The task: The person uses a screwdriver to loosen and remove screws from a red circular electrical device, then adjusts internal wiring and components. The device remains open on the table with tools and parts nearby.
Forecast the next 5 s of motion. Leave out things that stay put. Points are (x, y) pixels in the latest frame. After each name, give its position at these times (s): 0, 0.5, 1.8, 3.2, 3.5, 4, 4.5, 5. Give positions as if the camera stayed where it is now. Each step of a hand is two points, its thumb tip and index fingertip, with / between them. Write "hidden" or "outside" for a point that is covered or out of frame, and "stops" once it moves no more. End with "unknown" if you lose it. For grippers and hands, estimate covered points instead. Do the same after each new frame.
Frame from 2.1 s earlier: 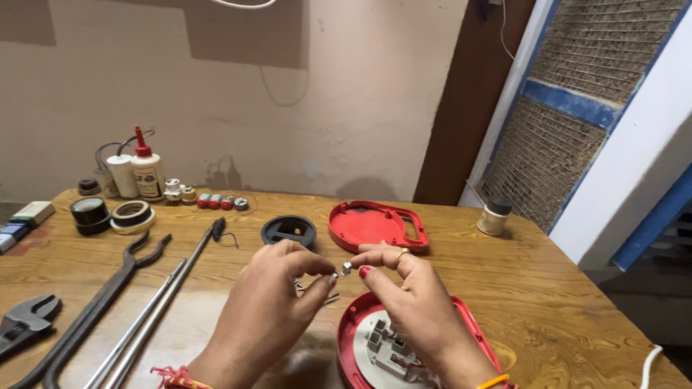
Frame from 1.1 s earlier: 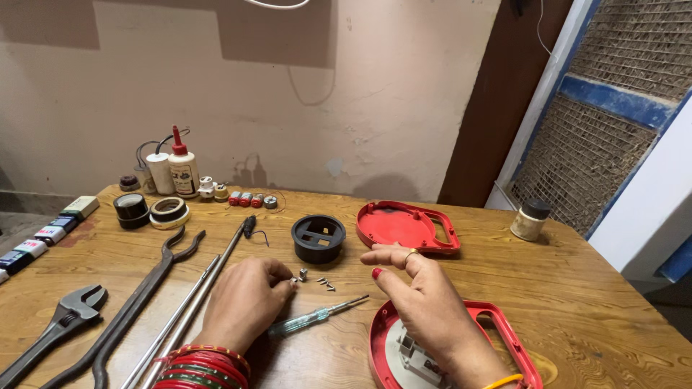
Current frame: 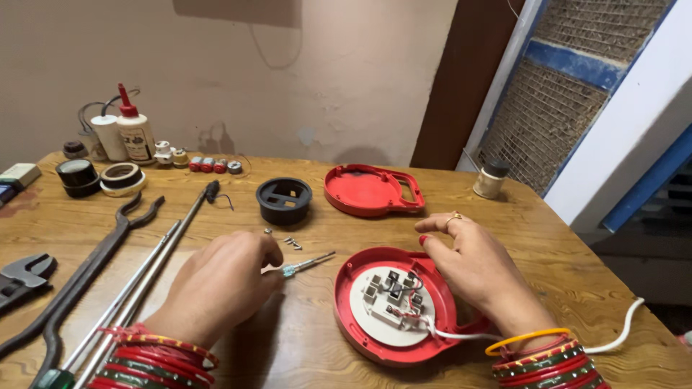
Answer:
tester screwdriver with clear blue handle: (292, 269) (289, 257) (333, 254) (325, 263) (328, 261) (346, 267) (332, 269) (315, 225)
red round extension reel body with white socket plate: (397, 304) (398, 303) (394, 304) (386, 313) stops
left hand: (277, 280)/(275, 258) (272, 271)/(268, 256) (321, 251)/(324, 229) (316, 259)/(312, 241) (320, 257)/(316, 240) (342, 264)/(333, 259) (320, 257)/(315, 253) (301, 229)/(307, 243)
right hand: (429, 240)/(423, 227) (425, 253)/(427, 245) (412, 251)/(419, 255) (393, 260)/(396, 247) (391, 259)/(392, 247) (391, 279)/(389, 247) (392, 280)/(391, 247) (430, 247)/(439, 231)

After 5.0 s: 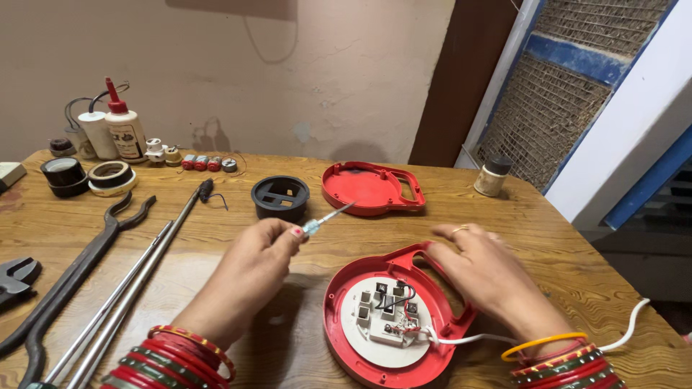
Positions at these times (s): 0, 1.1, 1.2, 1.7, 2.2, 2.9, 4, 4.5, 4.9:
tester screwdriver with clear blue handle: (313, 226) (323, 241) (322, 239) (321, 246) (326, 236) (312, 241) (330, 270) (326, 273) (322, 271)
left hand: (298, 231)/(305, 244) (317, 244)/(309, 249) (316, 242)/(310, 246) (313, 249)/(307, 255) (320, 243)/(307, 244) (292, 243)/(293, 232) (328, 277)/(318, 270) (313, 266)/(311, 261) (302, 271)/(302, 265)
right hand: (431, 247)/(440, 231) (410, 250)/(422, 239) (425, 263)/(433, 257) (399, 254)/(403, 231) (422, 282)/(426, 271) (397, 251)/(398, 247) (385, 292)/(381, 277) stops

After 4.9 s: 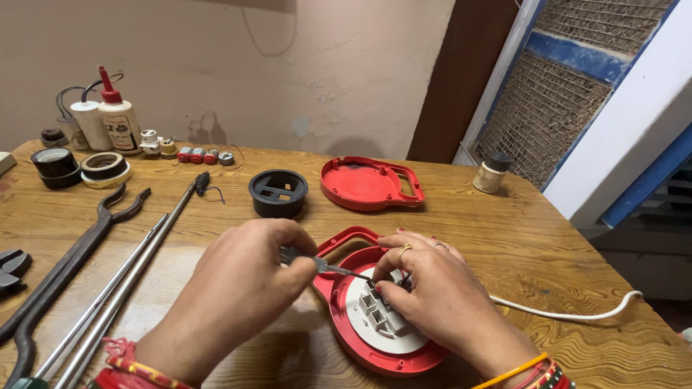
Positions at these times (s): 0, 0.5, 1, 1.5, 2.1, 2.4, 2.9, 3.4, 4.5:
tester screwdriver with clear blue handle: (322, 266) (332, 264) (333, 266) (324, 265) (336, 265) (334, 266) (323, 268) (342, 270) (320, 270)
left hand: (302, 266)/(301, 259) (328, 270)/(319, 258) (330, 276)/(325, 264) (311, 256)/(312, 247) (328, 269)/(323, 267) (327, 269)/(323, 265) (311, 262)/(309, 255) (336, 280)/(321, 279) (306, 259)/(305, 258)

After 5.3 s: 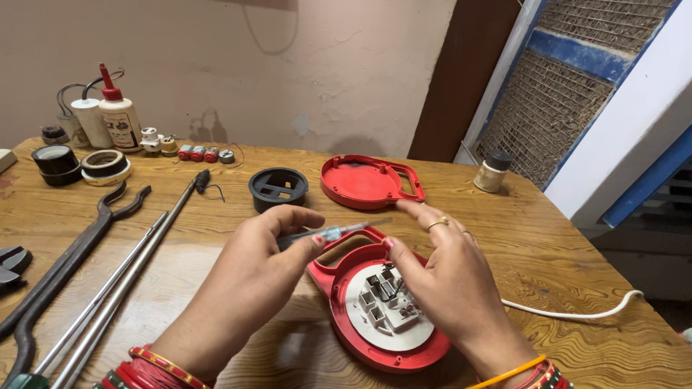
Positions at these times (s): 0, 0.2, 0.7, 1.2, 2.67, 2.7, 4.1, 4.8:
tester screwdriver with clear blue handle: (331, 233) (333, 219) (416, 211) (447, 272) (413, 277) (413, 277) (408, 278) (445, 267)
left hand: (324, 233)/(325, 215) (326, 227)/(330, 224) (365, 251)/(370, 243) (351, 273)/(352, 265) (364, 292)/(365, 280) (364, 292)/(365, 280) (363, 292)/(364, 277) (359, 288)/(360, 272)
right hand: (391, 240)/(403, 202) (395, 231)/(393, 216) (426, 208)/(406, 211) (439, 271)/(434, 259) (422, 283)/(423, 274) (422, 283)/(423, 274) (416, 281)/(415, 270) (442, 275)/(437, 265)

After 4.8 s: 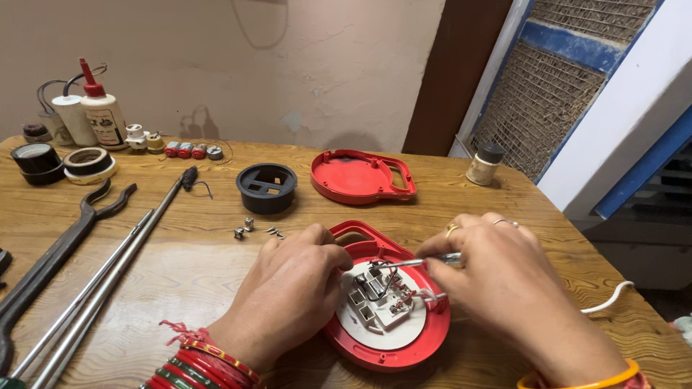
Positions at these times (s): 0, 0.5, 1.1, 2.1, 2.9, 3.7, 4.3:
tester screwdriver with clear blue handle: (435, 259) (384, 223) (317, 226) (277, 236) (281, 246) (281, 246) hidden
left hand: (347, 283)/(349, 266) (369, 234)/(378, 230) (308, 210)/(313, 217) (271, 256)/(254, 257) (278, 261)/(266, 251) (280, 254)/(267, 242) (350, 255)/(346, 237)
right hand: (431, 267)/(427, 257) (393, 236)/(382, 213) (379, 243)/(385, 239) (357, 280)/(366, 264) (363, 283)/(365, 272) (373, 270)/(369, 259) (383, 265)/(376, 260)

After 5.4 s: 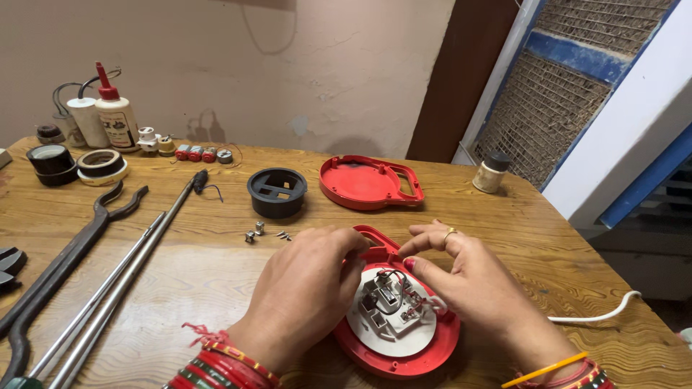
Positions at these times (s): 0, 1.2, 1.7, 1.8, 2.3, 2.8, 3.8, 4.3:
left hand: (359, 261)/(359, 247) (381, 284)/(377, 268) (369, 296)/(372, 280) (368, 296)/(372, 281) (329, 244)/(330, 230) (319, 248)/(319, 244) (373, 291)/(372, 263) (379, 290)/(379, 273)
right hand: (412, 265)/(406, 261) (403, 268)/(397, 269) (404, 265)/(401, 267) (401, 263)/(399, 264) (428, 254)/(438, 251) (449, 282)/(450, 281) (405, 322)/(402, 299) (406, 314)/(405, 302)

